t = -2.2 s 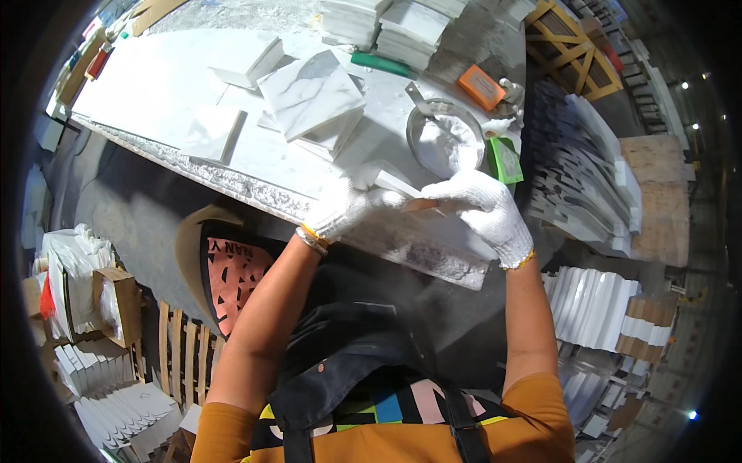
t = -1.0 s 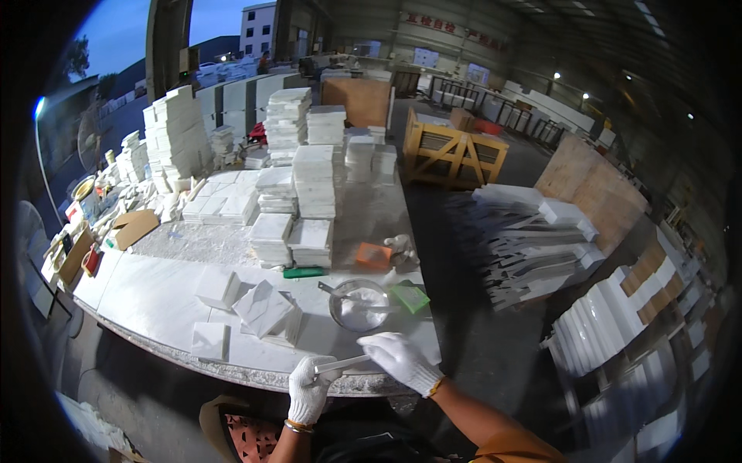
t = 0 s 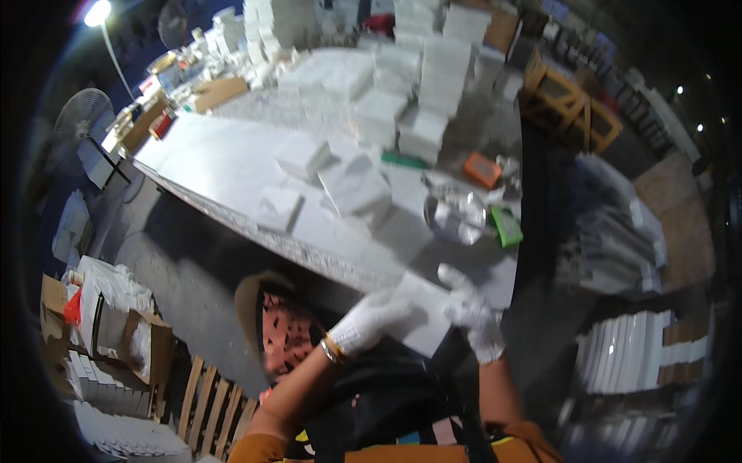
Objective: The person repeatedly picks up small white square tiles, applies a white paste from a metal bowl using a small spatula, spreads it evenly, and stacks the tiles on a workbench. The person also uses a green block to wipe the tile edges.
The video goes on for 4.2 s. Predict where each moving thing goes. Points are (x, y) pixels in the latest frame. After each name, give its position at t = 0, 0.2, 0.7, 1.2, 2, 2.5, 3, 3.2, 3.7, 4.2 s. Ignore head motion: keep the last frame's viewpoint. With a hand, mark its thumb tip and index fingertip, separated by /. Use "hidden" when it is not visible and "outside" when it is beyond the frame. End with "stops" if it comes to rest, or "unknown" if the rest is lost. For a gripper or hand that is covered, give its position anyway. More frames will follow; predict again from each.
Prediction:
plain white square tile: (420, 313) (423, 316) (427, 318) (423, 315) (429, 308) (425, 315) (413, 299) (414, 299) stops
left hand: (408, 306)/(417, 299) (411, 313)/(418, 301) (411, 314)/(419, 303) (384, 289)/(402, 293) (399, 308)/(412, 309) (409, 305)/(421, 300) (398, 295)/(412, 288) stops
right hand: (446, 314)/(444, 273) (478, 281)/(471, 259) (467, 301)/(457, 290) (442, 334)/(439, 325) (453, 319)/(446, 308) (447, 322)/(448, 303) (415, 334)/(425, 285) (444, 317)/(459, 274) (479, 298)/(474, 283) (440, 312)/(439, 305)

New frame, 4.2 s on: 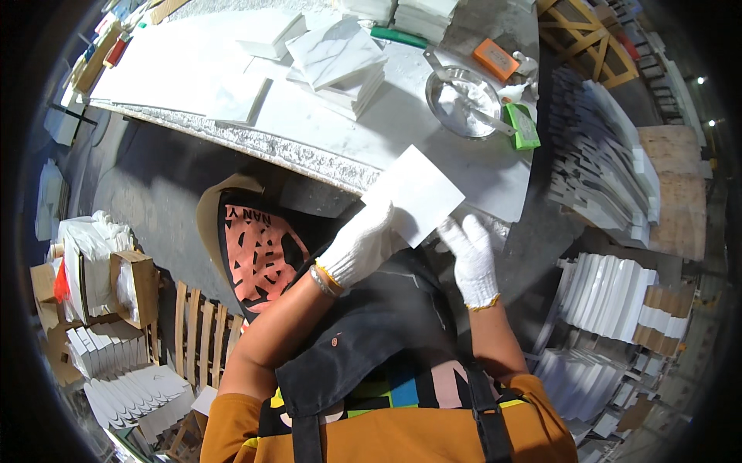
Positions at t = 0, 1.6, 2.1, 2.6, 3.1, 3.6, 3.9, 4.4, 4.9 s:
plain white square tile: (413, 196) (434, 228) (433, 228) (433, 226) (437, 219) (403, 192) (277, 153) (267, 34) (267, 26)
left hand: (384, 197)/(402, 189) (412, 227)/(420, 231) (379, 187)/(423, 220) (389, 194)/(417, 204) (398, 215)/(411, 225) (367, 215)/(380, 206) (251, 177)/(263, 177) (235, 41)/(247, 45) (250, 27)/(241, 22)
right hand: (441, 221)/(439, 211) (468, 236)/(463, 224) (463, 232)/(471, 241) (460, 232)/(466, 238) (468, 227)/(469, 216) (427, 198)/(427, 200) (416, 173)/(404, 168) (421, 174)/(408, 172) (416, 180)/(403, 181)

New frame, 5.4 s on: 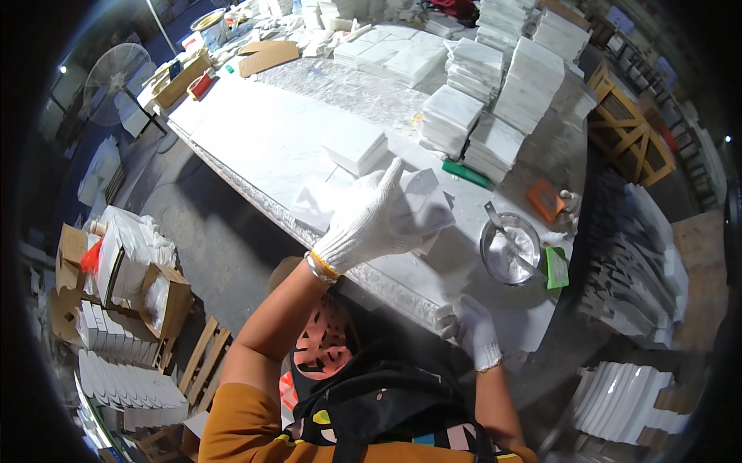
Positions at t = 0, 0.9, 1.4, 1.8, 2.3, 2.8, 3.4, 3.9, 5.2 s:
grey-veined white square tile: (420, 204) (442, 337) (445, 353) (447, 357) (448, 354) (470, 311) (477, 289) stops
thin flat metal spatula blade: (527, 266) (527, 266) (527, 266) (527, 266) (527, 266) (531, 268) (525, 261) (516, 266) (515, 290)
left hand: (418, 243)/(396, 161) (432, 355)/(440, 327) (432, 364)/(440, 343) (435, 369)/(442, 345) (439, 363)/(446, 345) (461, 310)/(466, 307) (468, 289)/(470, 277) stops
right hand: (457, 302)/(448, 300) (450, 335)/(466, 306) (473, 338)/(467, 314) (470, 343)/(476, 304) (477, 345)/(480, 305) (537, 280)/(550, 269) (538, 271)/(535, 267) (530, 268)/(525, 263) (518, 303)/(523, 287)

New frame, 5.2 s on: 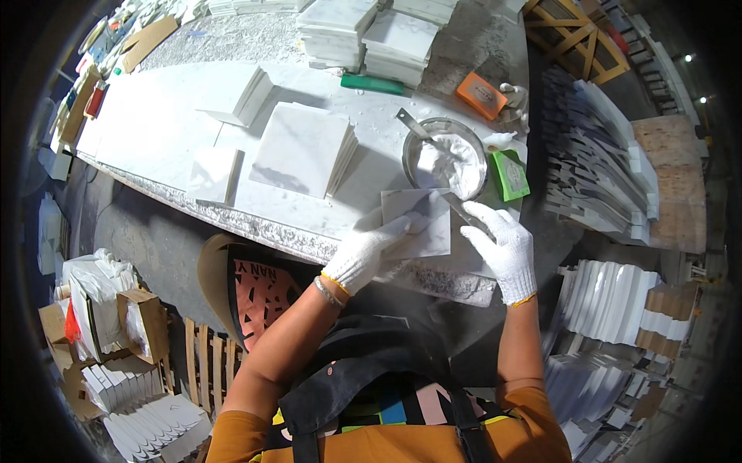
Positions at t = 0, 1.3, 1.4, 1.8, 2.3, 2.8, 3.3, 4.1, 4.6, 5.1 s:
thin flat metal spatula blade: (463, 212) (454, 212) (454, 212) (454, 207) (461, 217) (455, 212) (452, 211) (474, 188) (468, 191) (468, 191)
small white glue bottle: (500, 139) (500, 139) (500, 139) (500, 139) (500, 139) (500, 139) (500, 139) (500, 139) (498, 136) (501, 204)
right hand: (471, 226)/(472, 207) (466, 228)/(463, 208) (468, 231)/(464, 210) (468, 225)/(466, 204) (475, 234)/(471, 214) (469, 229)/(465, 210) (465, 230)/(461, 210) (469, 192)/(473, 181) (491, 149)/(497, 132) (491, 215)/(497, 188)

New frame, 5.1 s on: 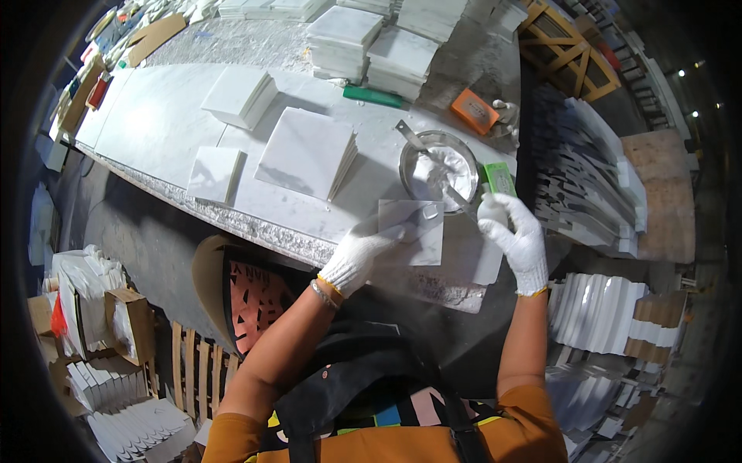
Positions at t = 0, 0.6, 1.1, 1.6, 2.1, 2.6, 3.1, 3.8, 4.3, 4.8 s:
grey-veined white square tile: (410, 233) (412, 232) (412, 233) (412, 232) (409, 233) (408, 234) (408, 230) (401, 199) (426, 172) (444, 250)
thin flat metal spatula blade: (460, 203) (460, 203) (460, 203) (460, 203) (460, 203) (460, 203) (463, 201) (467, 190) (488, 195) (499, 249)
small white glue bottle: (492, 212) (469, 227) (467, 227) (470, 226) (522, 172) (485, 143) stops
left hand: (400, 230)/(404, 211) (402, 232)/(404, 214) (403, 233)/(404, 216) (404, 232)/(405, 215) (398, 232)/(404, 214) (398, 236)/(398, 217) (399, 227)/(406, 210) (398, 196)/(400, 191) (427, 177)/(415, 172) (441, 243)/(438, 236)
right hand: (481, 223)/(488, 198) (464, 237)/(468, 220) (464, 239)/(468, 219) (466, 237)/(468, 220) (515, 181)/(519, 167) (479, 154)/(485, 139) (464, 210)/(473, 195) (474, 192)/(465, 186) (484, 208)/(489, 193) (498, 259)/(501, 247)

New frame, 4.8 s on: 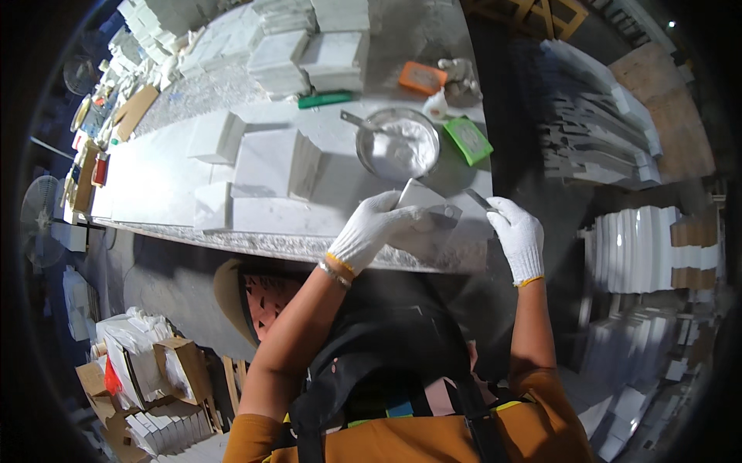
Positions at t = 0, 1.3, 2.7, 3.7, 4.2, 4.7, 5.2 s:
grey-veined white square tile: (424, 218) (454, 218) stops
thin flat metal spatula blade: (481, 201) (472, 211) (473, 209) (478, 214) (473, 214) (463, 230) (488, 216)
left hand: (417, 210)/(417, 206) (439, 253)/(439, 202) (440, 252)/(440, 202) (439, 251)/(440, 202) (437, 252)/(438, 201) (434, 253)/(437, 202) (450, 266)/(445, 205)
right hand: (491, 214)/(492, 201) (488, 221)/(478, 206) (488, 222)/(480, 205) (491, 229)/(484, 211) (486, 231)/(477, 213) (475, 242)/(467, 226) (499, 243)/(496, 226)

